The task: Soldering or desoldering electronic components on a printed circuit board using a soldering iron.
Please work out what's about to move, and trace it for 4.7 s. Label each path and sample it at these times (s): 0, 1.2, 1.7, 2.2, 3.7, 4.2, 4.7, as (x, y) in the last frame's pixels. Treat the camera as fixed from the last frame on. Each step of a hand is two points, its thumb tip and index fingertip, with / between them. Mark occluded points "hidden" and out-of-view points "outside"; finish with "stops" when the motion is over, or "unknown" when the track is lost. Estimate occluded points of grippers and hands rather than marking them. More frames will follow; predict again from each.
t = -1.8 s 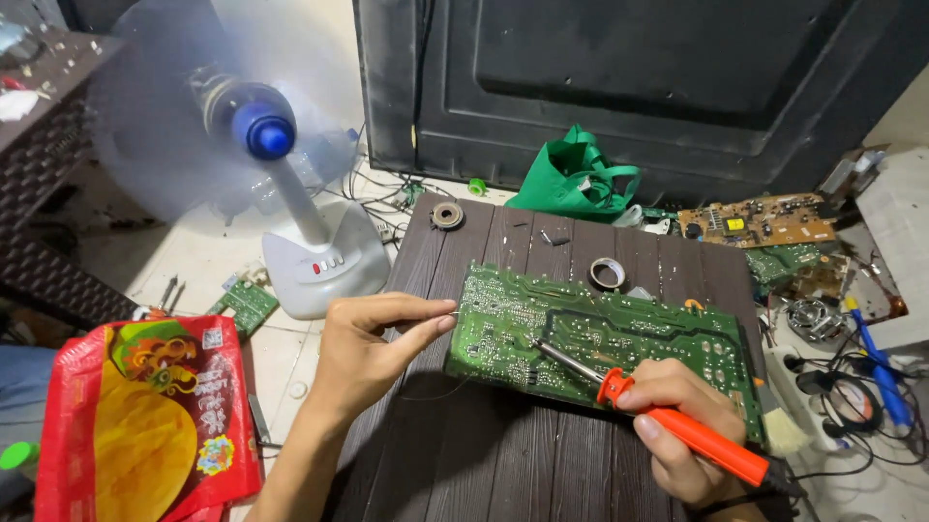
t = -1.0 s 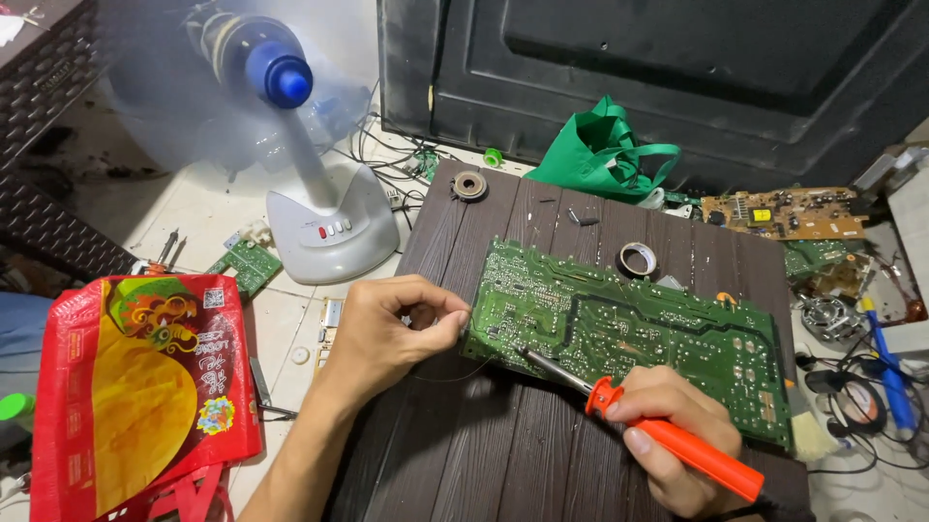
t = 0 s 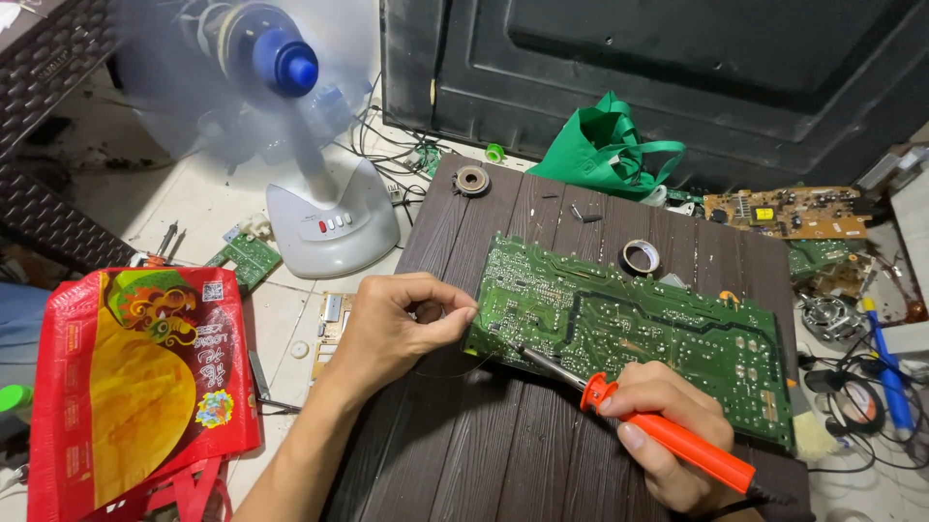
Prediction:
thin solder wire: (467, 371) (468, 369) (469, 368) (469, 370) hidden (520, 408) (520, 408)
left hand: (472, 313)/(474, 313) (472, 314)/(474, 316) (474, 317)/(476, 317) (478, 319)/(480, 320) (496, 398)/(501, 382) (482, 386)/(474, 350) (493, 369)/(487, 343)

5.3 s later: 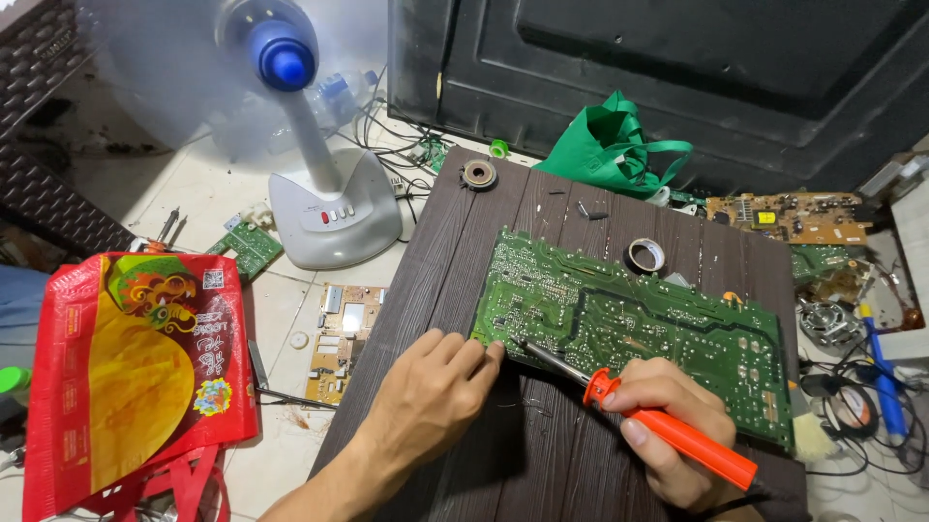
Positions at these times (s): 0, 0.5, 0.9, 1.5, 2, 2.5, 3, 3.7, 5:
left hand: (490, 354)/(495, 346) (497, 350)/(487, 363) stops

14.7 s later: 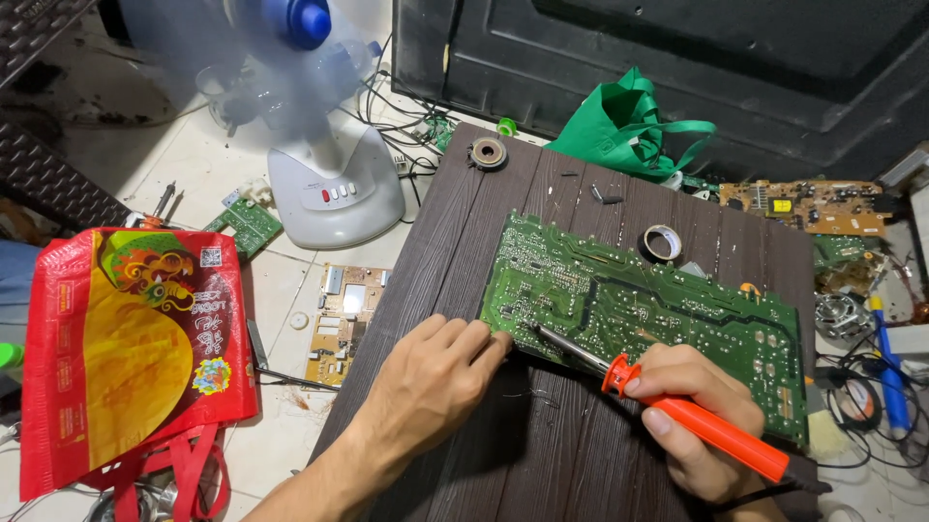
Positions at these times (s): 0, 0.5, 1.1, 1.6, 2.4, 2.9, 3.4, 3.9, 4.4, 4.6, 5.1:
orange-handled soldering iron: (659, 400) (657, 397) (658, 397) (660, 399) (665, 398) (663, 396) (675, 396) (689, 394) (693, 390) (710, 386) (779, 380)
left hand: (494, 338)/(497, 340) (495, 338)/(498, 338) (495, 339)/(499, 336) (490, 337)/(498, 337) (490, 338)/(498, 338) (490, 338)/(499, 338) (491, 340)/(500, 335) (495, 344)/(503, 332) (516, 346)/(501, 332) (524, 356)/(496, 320) (505, 352)/(488, 301)
right hand: (655, 415)/(633, 391) (655, 412)/(633, 389) (654, 412)/(634, 392) (657, 411)/(635, 391) (661, 411)/(640, 388) (659, 410)/(637, 389) (673, 408)/(650, 388) (686, 407)/(664, 381) (689, 402)/(667, 381) (706, 397)/(681, 373) (773, 389)/(759, 366)

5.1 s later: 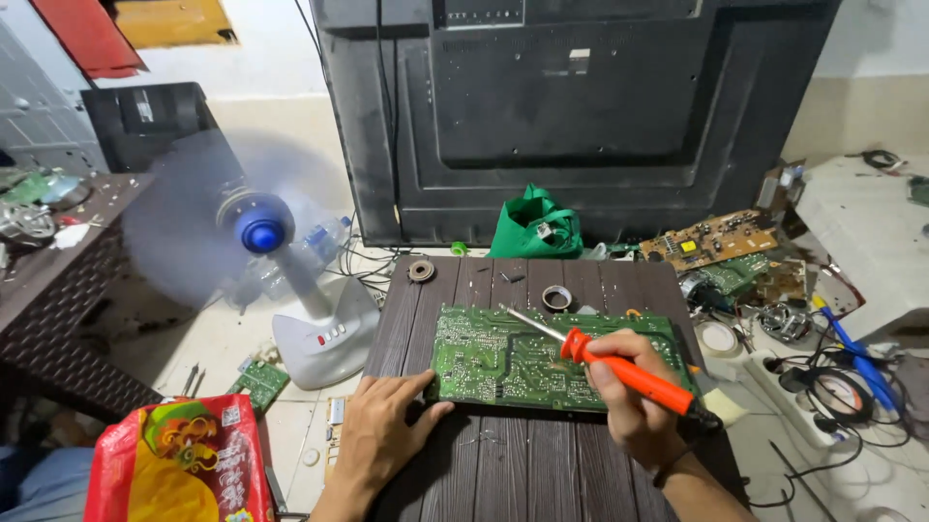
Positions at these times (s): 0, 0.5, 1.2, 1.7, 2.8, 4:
orange-handled soldering iron: (602, 360) (610, 370) (627, 395) (603, 403) (608, 407) (599, 413)
left hand: (453, 409)/(432, 373) (447, 438)/(435, 390) (495, 455)/(488, 425) (502, 444)/(472, 431) (495, 468)/(495, 441) (455, 490)/(473, 440)
right hand: (599, 366)/(591, 355) (609, 382)/(592, 360) (620, 405)/(606, 379) (594, 418)/(582, 393) (620, 431)/(616, 404) (601, 431)/(590, 404)

